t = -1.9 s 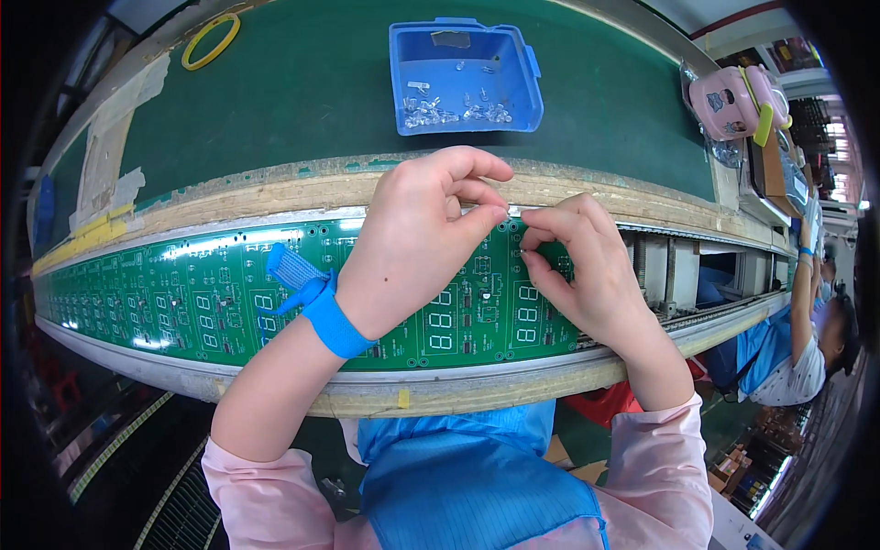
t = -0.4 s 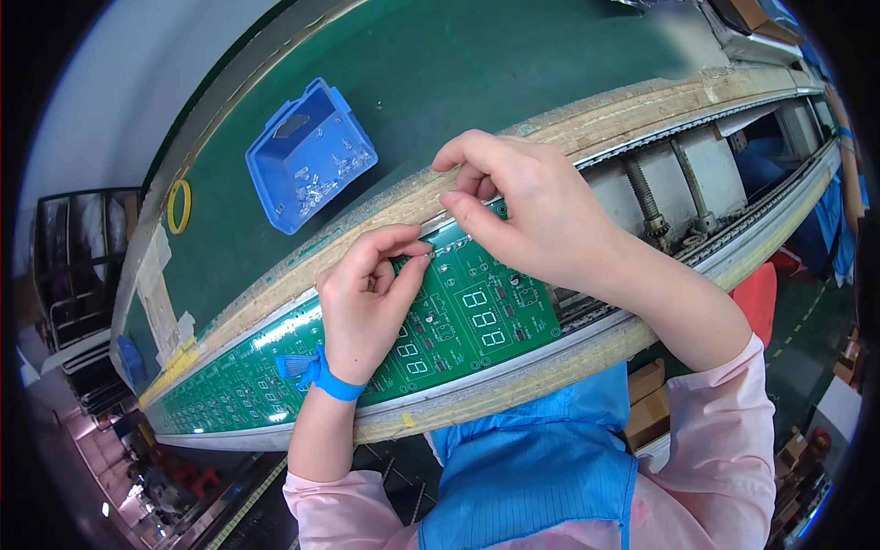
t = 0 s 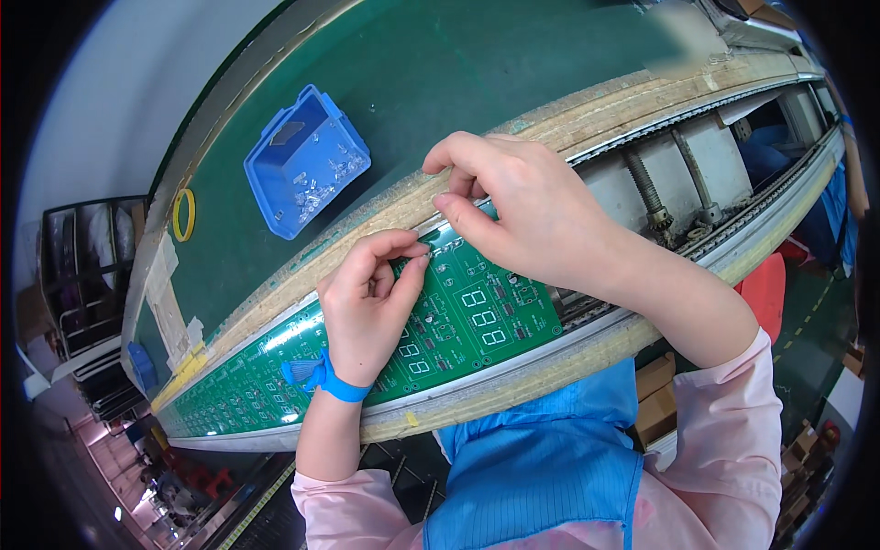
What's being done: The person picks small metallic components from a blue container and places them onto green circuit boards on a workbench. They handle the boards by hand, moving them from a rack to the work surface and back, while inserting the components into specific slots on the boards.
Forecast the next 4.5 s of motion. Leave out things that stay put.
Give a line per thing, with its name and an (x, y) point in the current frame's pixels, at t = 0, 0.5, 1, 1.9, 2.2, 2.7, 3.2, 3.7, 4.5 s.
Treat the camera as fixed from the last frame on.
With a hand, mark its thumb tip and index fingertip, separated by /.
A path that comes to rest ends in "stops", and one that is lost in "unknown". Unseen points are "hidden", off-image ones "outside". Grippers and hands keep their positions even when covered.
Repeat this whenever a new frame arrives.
green circuit board panel: (448, 302) (448, 302) (449, 302) (467, 301) stops
small metallic component: hidden hidden hidden hidden hidden hidden (438, 215) (433, 238) (441, 244)
left hand: (419, 263)/(410, 235) (417, 263)/(405, 234) (426, 265)/(421, 227) (388, 276)/(392, 220) (373, 267)/(381, 217) (368, 262)/(365, 235) (370, 265)/(381, 228) (379, 275)/(382, 253) (396, 284)/(398, 263)
right hand: (449, 196)/(444, 168) (449, 199)/(444, 175) (450, 197)/(444, 174) (306, 150)/(298, 146) (319, 171)/(313, 168) (290, 155)/(283, 149) (436, 216)/(422, 212) (444, 237)/(424, 232) (457, 243)/(444, 232)

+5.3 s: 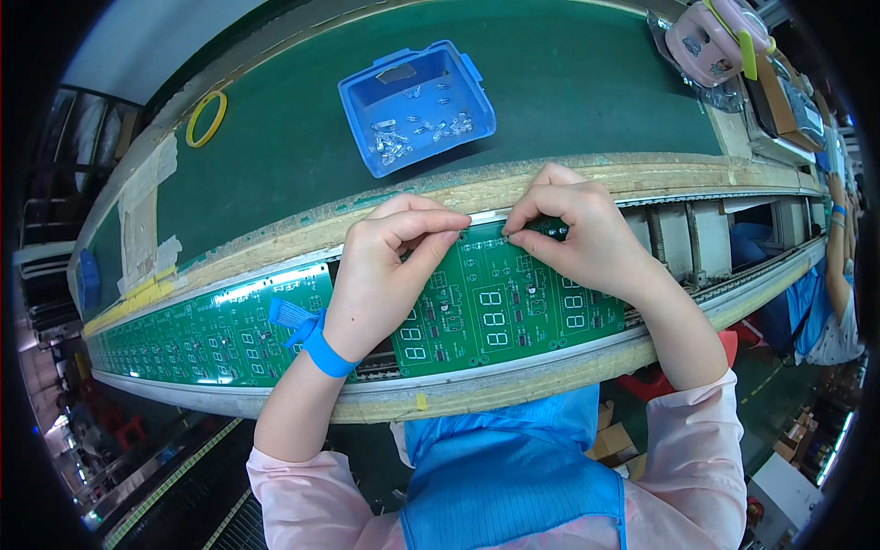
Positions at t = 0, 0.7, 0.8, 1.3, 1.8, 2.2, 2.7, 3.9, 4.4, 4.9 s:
small metallic component: (462, 231) (465, 229) (467, 229) (476, 239) (479, 246) (479, 242) (478, 240) hidden hidden hidden
left hand: (449, 238)/(465, 221) (453, 238)/(469, 216) (455, 239)/(467, 213) (459, 242)/(467, 230) (457, 251)/(465, 243) (457, 250)/(464, 241) (455, 247)/(462, 245) (394, 138)/(388, 122) (395, 134)/(391, 131) (397, 141)/(400, 131)
right hand: (522, 238)/(517, 228) (522, 238)/(519, 231) (518, 242)/(516, 235) (438, 110)/(443, 105) (391, 144)/(377, 136) (408, 116)/(406, 112) (484, 133)/(468, 119) (500, 225)/(485, 221) (502, 221)/(495, 215) (497, 237)/(488, 233)

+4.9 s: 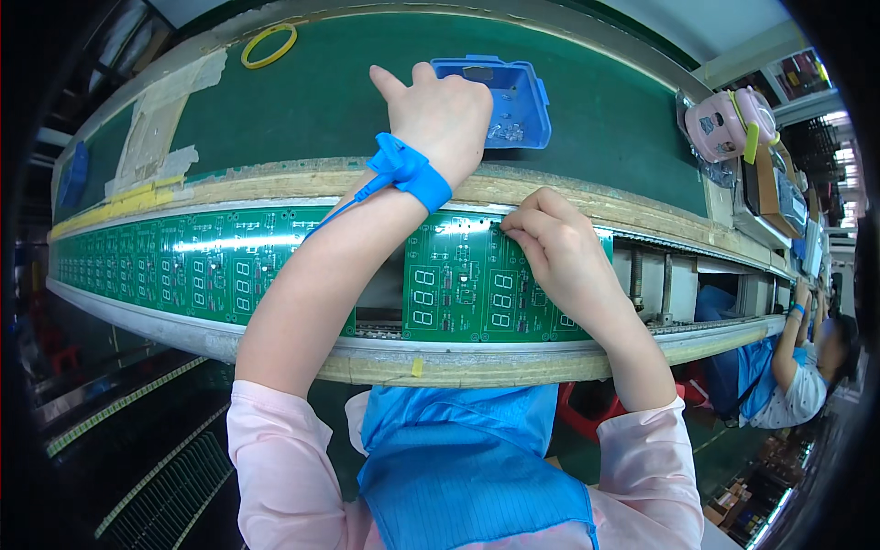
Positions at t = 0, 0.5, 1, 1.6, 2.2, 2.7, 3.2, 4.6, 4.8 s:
left hand: (450, 128)/(454, 121) (461, 123)/(463, 111) (456, 73)/(448, 71) (482, 231)/(487, 220) (473, 229)/(485, 221) (468, 238)/(480, 226) (468, 236)/(481, 223) (458, 117)/(461, 102) (438, 125)/(446, 105)
right hand: (519, 232)/(512, 228) (523, 235)/(513, 225) (529, 215)/(529, 204) (550, 200)/(535, 188) (560, 199)/(551, 192) (557, 201)/(550, 188) (557, 201)/(550, 188) (536, 231)/(526, 228) (534, 241)/(521, 237)

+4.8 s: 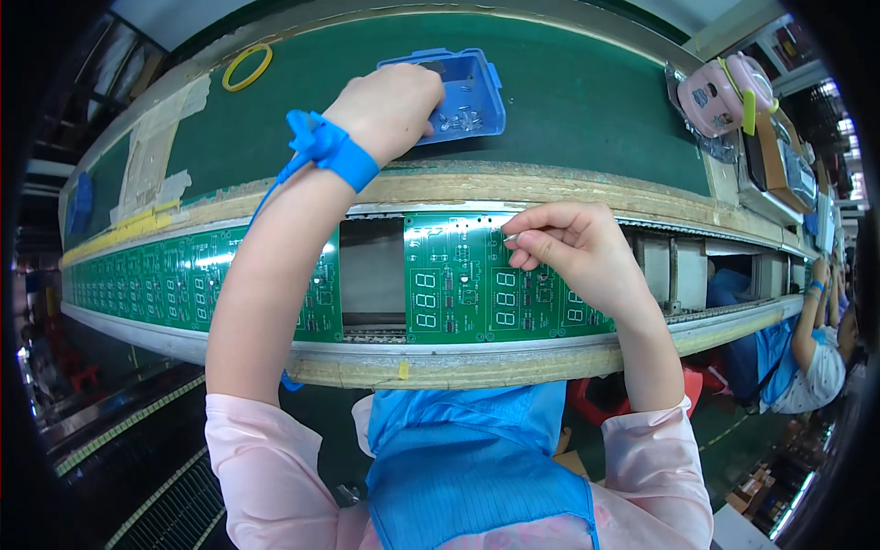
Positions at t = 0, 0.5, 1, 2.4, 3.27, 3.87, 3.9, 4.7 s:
left hand: (413, 126)/(419, 105) (409, 120)/(418, 114) (414, 115)/(419, 119) (429, 117)/(439, 109) (413, 241)/(421, 227) (408, 238)/(418, 227) (408, 237)/(417, 228) (415, 238)/(426, 231)
right hand: (515, 235)/(502, 232) (520, 245)/(510, 237) (512, 245)/(503, 228) (518, 240)/(515, 232) (433, 121)/(427, 120) (422, 123)/(419, 119) (422, 122)/(418, 119) (466, 185)/(464, 184)

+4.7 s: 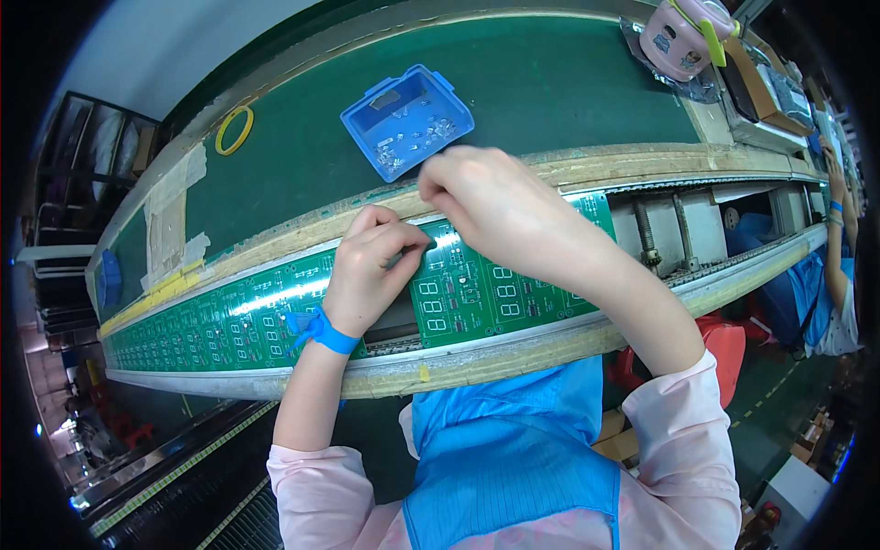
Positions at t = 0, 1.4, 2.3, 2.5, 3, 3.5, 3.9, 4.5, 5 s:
small metallic component: hidden hidden hidden hidden hidden (398, 230) (401, 254) (396, 246) (401, 252)
left hand: (414, 251)/(422, 243) (396, 151)/(401, 154) (398, 144)/(406, 147) (401, 147)/(409, 152) (397, 139)/(404, 137) (384, 236)/(385, 224) (391, 259)/(393, 251) (389, 253)/(392, 244) (393, 260)/(393, 248)
right hand: (442, 194)/(442, 194) (460, 235)/(446, 223) (455, 236)/(447, 227) (457, 242)/(446, 237) (446, 190)/(441, 175) (409, 151)/(406, 147) (401, 152)/(396, 150) (396, 137)/(392, 130) (446, 194)/(442, 191)

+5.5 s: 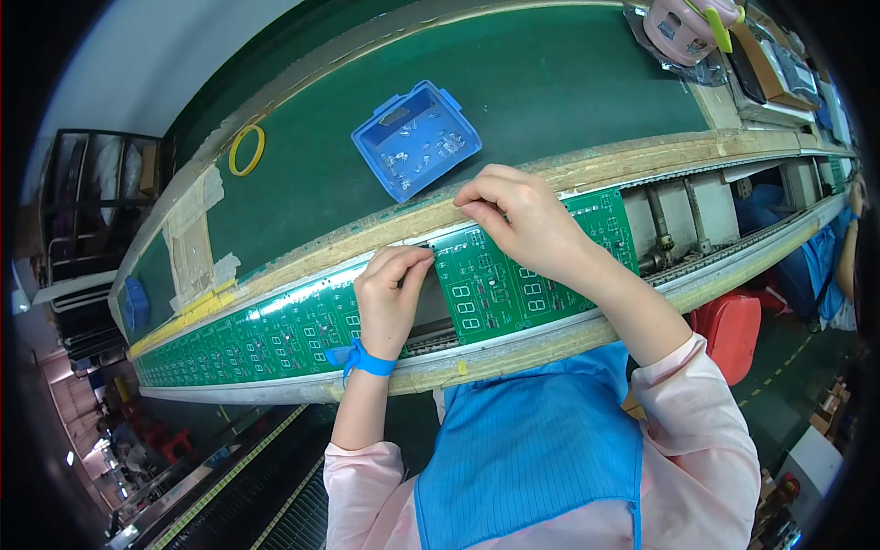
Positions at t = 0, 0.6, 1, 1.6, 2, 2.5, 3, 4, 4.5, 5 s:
left hand: (424, 262)/(424, 253) (426, 260)/(425, 255) (432, 260)/(433, 253) (440, 262)/(438, 243) (411, 152)/(405, 147) (424, 145)/(427, 142) (418, 135)/(427, 136) (429, 268)/(428, 257) (433, 275)/(431, 264) unknown
right hand: (470, 205)/(465, 201) (469, 206)/(466, 201) (469, 204)/(464, 199) (470, 225)/(454, 220) (471, 227)/(462, 222) (462, 247)/(460, 240) (464, 243)/(460, 236) stops

